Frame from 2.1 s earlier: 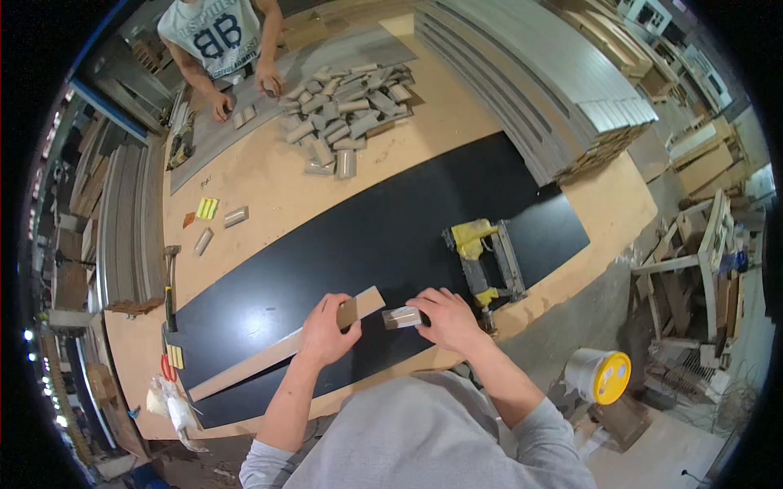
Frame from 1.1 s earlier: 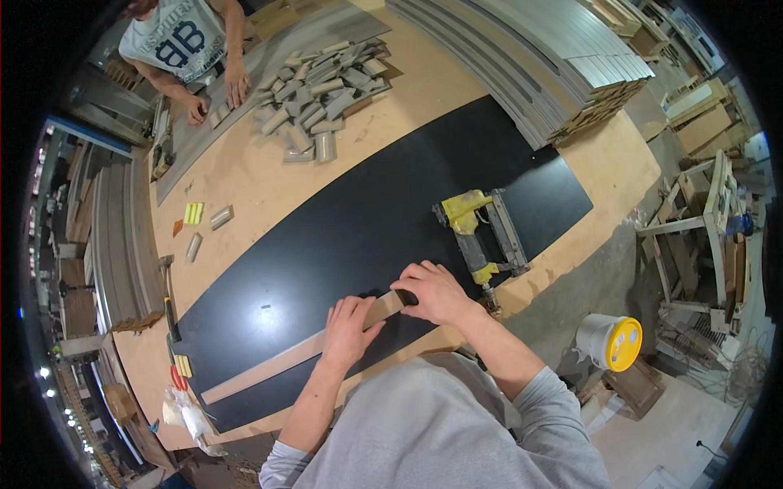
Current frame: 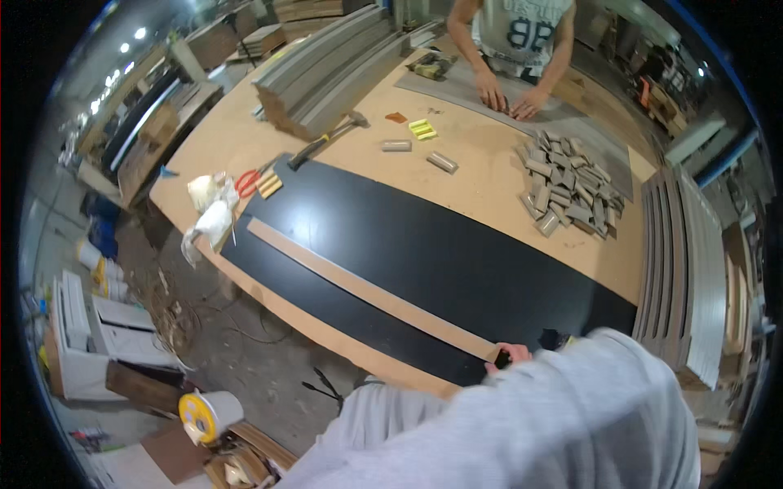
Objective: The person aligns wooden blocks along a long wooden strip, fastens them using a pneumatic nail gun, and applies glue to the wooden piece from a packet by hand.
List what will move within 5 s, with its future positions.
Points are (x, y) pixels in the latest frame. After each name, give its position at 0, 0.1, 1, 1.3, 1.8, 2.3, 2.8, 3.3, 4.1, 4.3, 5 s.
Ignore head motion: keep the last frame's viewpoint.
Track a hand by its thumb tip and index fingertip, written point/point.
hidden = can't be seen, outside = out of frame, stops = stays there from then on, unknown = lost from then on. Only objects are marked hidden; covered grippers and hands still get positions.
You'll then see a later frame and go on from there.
long wooden strip: (365, 291) (365, 291) (365, 291) (352, 303) (351, 304) (423, 335) (352, 310) (354, 309) (345, 298) (342, 295) (358, 308)
yellow pneumatic nail gun: (557, 340) (557, 340) (557, 340) (557, 340) (557, 340) (557, 340) (557, 340) (550, 357) (532, 360) stops
left hand: (523, 342)/(532, 308) (548, 366)/(568, 330) (549, 354)/(596, 335) (444, 345)/(460, 319) (434, 348)/(449, 329) (425, 349)/(437, 330) (428, 352)/(439, 334) (440, 352)/(452, 333) (428, 345)/(443, 328) (428, 344)/(443, 326) (432, 353)/(441, 332)
right hand: (470, 359)/(476, 346) (468, 356)/(477, 341) (465, 346)/(478, 336) (465, 359)/(476, 340) (463, 358)/(473, 343) (452, 351)/(455, 349) (456, 353)/(459, 350) (528, 350)/(562, 336) (453, 361)/(466, 353) (451, 361)/(467, 351) (518, 351)/(556, 328)

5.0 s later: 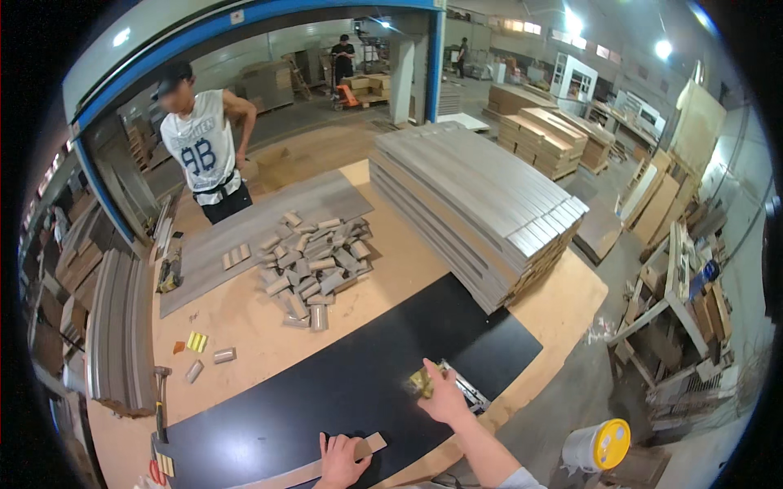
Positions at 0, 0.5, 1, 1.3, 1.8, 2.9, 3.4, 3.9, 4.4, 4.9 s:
long wooden strip: (300, 474) (293, 480) (296, 484) (298, 483) hidden (287, 483) (281, 483) (278, 473) stops
yellow pneumatic nail gun: (445, 389) (431, 429) (416, 434) (416, 433) (418, 444) (438, 398) stops
right hand: (420, 402)/(428, 358) (417, 447)/(402, 417) (404, 452)/(386, 424) (405, 451)/(387, 422) (405, 462)/(391, 432) (413, 416)/(418, 386) stops

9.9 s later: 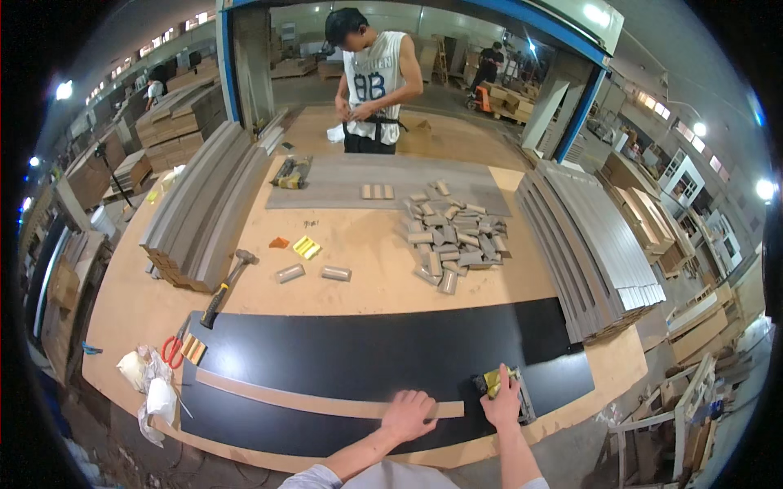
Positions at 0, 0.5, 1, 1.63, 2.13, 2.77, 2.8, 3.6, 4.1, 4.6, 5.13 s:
long wooden strip: (324, 406) (328, 405) (331, 408) (328, 407) (331, 408) (322, 409) (323, 409) (288, 410) (289, 405) (292, 406) (305, 399)
yellow pneumatic nail gun: (504, 391) (517, 418) (472, 420) (467, 421) (467, 425) (515, 389) (515, 389) hidden hidden hidden hidden
left hand: (435, 422)/(431, 403) (433, 422)/(431, 406) (433, 424)/(432, 406) (434, 425)/(432, 406) (434, 424)/(432, 407) (393, 425)/(390, 407) (391, 424)/(389, 408) (394, 425)/(388, 413) (372, 420)/(360, 406) (372, 421)/(360, 404) (309, 412)/(286, 403)
right hand: (486, 398)/(504, 367) (509, 410)/(516, 381) (460, 431)/(461, 402) (456, 431)/(456, 399) (457, 436)/(456, 403) (456, 408)/(463, 386) (449, 414)/(455, 393) (446, 422)/(444, 406) (464, 419)/(463, 402) (467, 419)/(469, 404) (459, 418)/(457, 400)

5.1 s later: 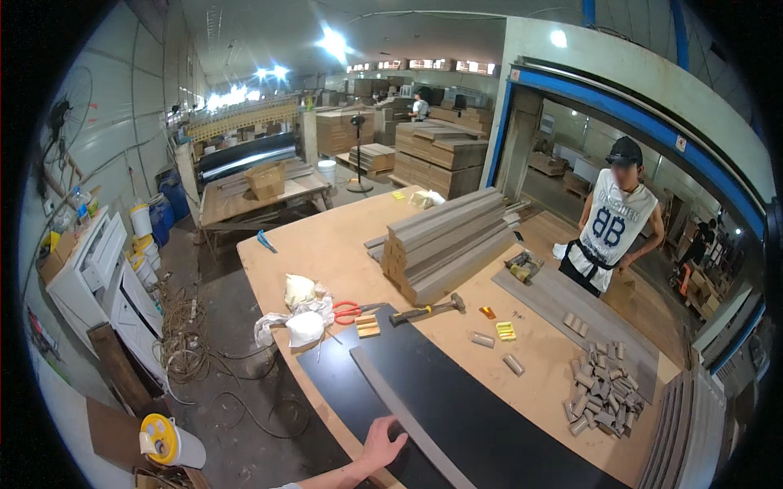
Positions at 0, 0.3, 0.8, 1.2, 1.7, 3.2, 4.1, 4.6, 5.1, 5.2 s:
long wooden strip: (414, 428) (417, 431) (435, 406) (420, 406) (400, 414) (396, 373) (378, 410) stops
left hand: (406, 438)/(398, 419) (402, 419)/(412, 426) (421, 397)/(452, 410) (367, 345)/(406, 344) (341, 333)/(374, 325) (457, 455)/(462, 436) (459, 448)/(462, 433) (454, 453)/(459, 469) (438, 456)/(450, 436) (441, 458)/(450, 436)
right hand: outside outside outside outside outside (514, 392)/(526, 378) (496, 427)/(512, 408) (471, 473)/(473, 447) (448, 462)/(469, 433) (438, 466)/(459, 440)

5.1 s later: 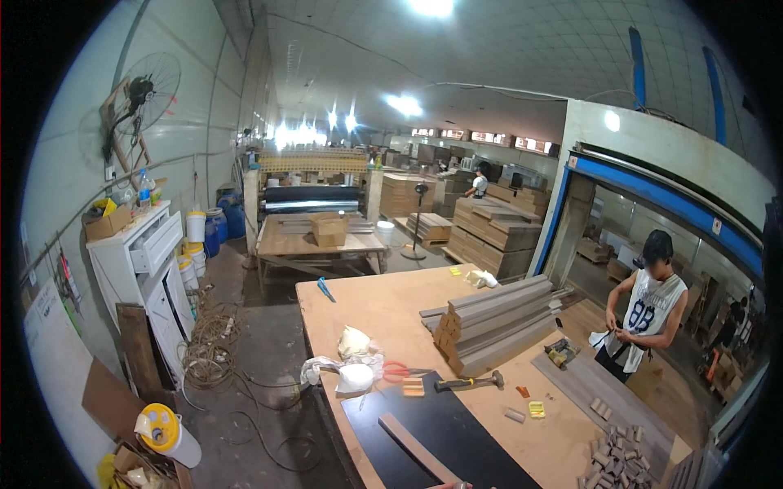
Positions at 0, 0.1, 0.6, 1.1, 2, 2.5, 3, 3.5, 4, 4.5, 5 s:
long wooden strip: (426, 457) (426, 457) (426, 457) (426, 457) (426, 457) (426, 457) (426, 457) (426, 457) (426, 457) outside outside

